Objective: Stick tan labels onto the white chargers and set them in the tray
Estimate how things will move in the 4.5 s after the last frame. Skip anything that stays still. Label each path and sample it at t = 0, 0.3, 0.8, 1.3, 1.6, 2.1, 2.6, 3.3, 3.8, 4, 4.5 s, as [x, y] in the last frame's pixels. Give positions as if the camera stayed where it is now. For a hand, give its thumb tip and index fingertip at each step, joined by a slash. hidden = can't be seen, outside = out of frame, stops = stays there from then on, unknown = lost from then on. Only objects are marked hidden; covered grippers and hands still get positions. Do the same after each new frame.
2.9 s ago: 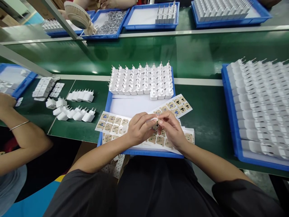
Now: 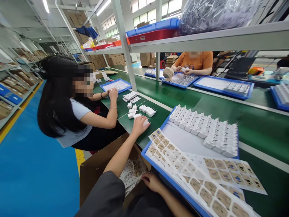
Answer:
half-used sheet of tan labels: [211, 169] [211, 169] [211, 169] [211, 169] [211, 169] [211, 169] [211, 169] [204, 169] [206, 171] [208, 169] [228, 172]
row of white chargers: [147, 111] [147, 111] [147, 111] [147, 111] [147, 110] [140, 107] stops
left hand: [147, 122]/[147, 118] [139, 108]/[134, 106] [135, 106]/[132, 104] [155, 115]/[153, 106] [152, 116]/[154, 110] [156, 110]/[155, 106] [198, 165]/[197, 155] [199, 161]/[202, 157] [210, 162]/[205, 166] [207, 162]/[203, 165] [206, 150]/[208, 138]
right hand: [145, 182]/[142, 181] [145, 182]/[142, 180] [145, 181]/[140, 179] [141, 181]/[141, 178] [142, 182]/[141, 179] [140, 178]/[140, 177] outside/[190, 211] [216, 167]/[208, 161] [213, 167]/[206, 162] [213, 168]/[208, 166] [222, 165]/[219, 166]

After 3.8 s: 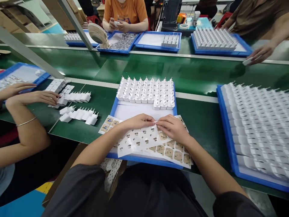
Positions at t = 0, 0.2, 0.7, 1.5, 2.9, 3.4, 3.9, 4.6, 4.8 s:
white charger: [157, 105] [157, 105] [157, 105] [155, 111] [159, 123] [159, 124] [157, 124] [157, 126] [159, 122]
half-used sheet of tan labels: [154, 134] [154, 132] [165, 130] stops
left hand: [156, 124]/[156, 128] [155, 124]/[154, 127] [155, 112]/[154, 101] [156, 117]/[154, 109] [159, 129]/[162, 119] [159, 130]/[163, 120] [160, 132]/[158, 119] [159, 132]/[163, 118] [158, 129]/[163, 118]
right hand: [159, 126]/[155, 125] [160, 127]/[157, 127] [164, 122]/[163, 123] [167, 123]/[167, 122] [168, 121]/[168, 121] [168, 120]/[169, 120] [165, 125]/[165, 125] [166, 122]/[166, 122] [168, 122]/[168, 121]

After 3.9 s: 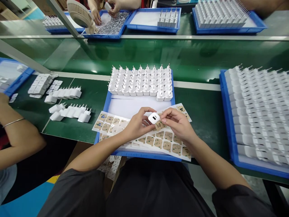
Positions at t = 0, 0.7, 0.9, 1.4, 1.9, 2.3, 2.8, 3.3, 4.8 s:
tan label: [159, 125] [160, 122] [161, 122] [158, 119] [158, 120] [157, 119] [157, 119] [157, 119] [158, 121]
left hand: [156, 126]/[154, 112] [156, 127]/[159, 111] [154, 123]/[159, 111] [156, 125]/[156, 115] [155, 125]/[156, 115] [156, 125]/[156, 115] [155, 125]/[156, 115] [154, 124]/[155, 115] [156, 125]/[157, 118]
right hand: [161, 119]/[162, 119] [162, 116]/[163, 116] [164, 115]/[165, 115] [163, 115]/[163, 115] [162, 116]/[163, 115] [162, 116]/[163, 115] [162, 116]/[163, 115] [161, 115]/[162, 115] [154, 125]/[158, 116]

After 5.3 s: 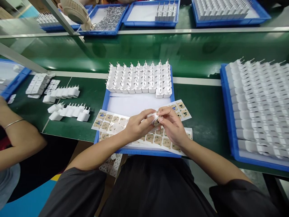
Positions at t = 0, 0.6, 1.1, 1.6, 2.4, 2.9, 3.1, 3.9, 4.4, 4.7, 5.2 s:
white charger: [155, 119] [153, 117] [155, 119] [141, 99] [81, 92] stops
tan label: [156, 122] [154, 117] [157, 121] [136, 163] hidden hidden hidden hidden hidden hidden hidden
tan label: hidden hidden hidden hidden hidden hidden hidden hidden hidden [160, 120] [155, 125]
half-used sheet of tan labels: [165, 118] [165, 118] [165, 118] [165, 118] [165, 118] [165, 118] [165, 118] [153, 116] [151, 124] [153, 118] [157, 114]
left hand: [157, 125]/[156, 118] [156, 123]/[152, 115] [157, 125]/[156, 118] [144, 106]/[138, 95] [83, 93]/[77, 88] [93, 91]/[87, 87] [126, 104]/[125, 100] [147, 122]/[150, 117] [149, 124]/[153, 116] [143, 119]/[147, 112] [159, 98]/[164, 88]
right hand: [159, 119]/[159, 116] [155, 122]/[154, 112] [161, 115]/[159, 115] [137, 159]/[132, 161] [113, 155]/[114, 152] [107, 155]/[107, 151] [116, 157]/[113, 156] [156, 126]/[151, 122] [155, 127]/[151, 127] [162, 125]/[161, 125] [159, 122]/[159, 123]

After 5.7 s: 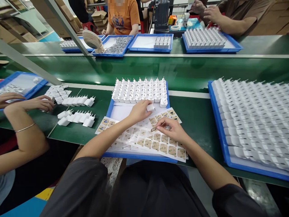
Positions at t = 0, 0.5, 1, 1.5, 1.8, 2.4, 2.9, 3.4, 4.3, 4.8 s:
white charger: [150, 107] [154, 124] [154, 126] [154, 126] [154, 126] [154, 126] [154, 126] [154, 126] [155, 126] [157, 128]
left hand: [151, 112]/[152, 105] [155, 130]/[154, 121] [155, 130]/[155, 121] [155, 131]/[155, 121] [155, 131]/[155, 120] [154, 131]/[155, 120] [155, 130]/[155, 121] [155, 130]/[155, 121] [155, 129]/[156, 121] [156, 131]/[156, 124]
right hand: [158, 127]/[158, 127] [161, 124]/[162, 124] [161, 123]/[162, 123] [161, 123]/[162, 123] [161, 123]/[162, 123] [161, 123]/[161, 123] [160, 123]/[161, 123] [160, 123]/[161, 123] [159, 124]/[160, 122] [154, 131]/[158, 124]

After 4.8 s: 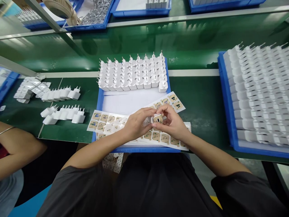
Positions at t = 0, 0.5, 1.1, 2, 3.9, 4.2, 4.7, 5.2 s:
white charger: [156, 119] [156, 120] [157, 120] [155, 119] [78, 94] [77, 96] stops
half-used sheet of tan labels: [158, 107] [158, 107] [158, 107] [158, 107] [158, 107] [158, 107] [153, 109] [153, 116]
left hand: [155, 123]/[155, 116] [155, 124]/[154, 116] [156, 124]/[154, 116] [155, 124]/[154, 116] [87, 92]/[81, 88] [120, 100]/[118, 98] [145, 113]/[144, 107] [147, 114]/[148, 107]
right hand: [153, 124]/[157, 115] [161, 116]/[157, 114] [159, 119]/[157, 114] [162, 115]/[161, 113] unknown

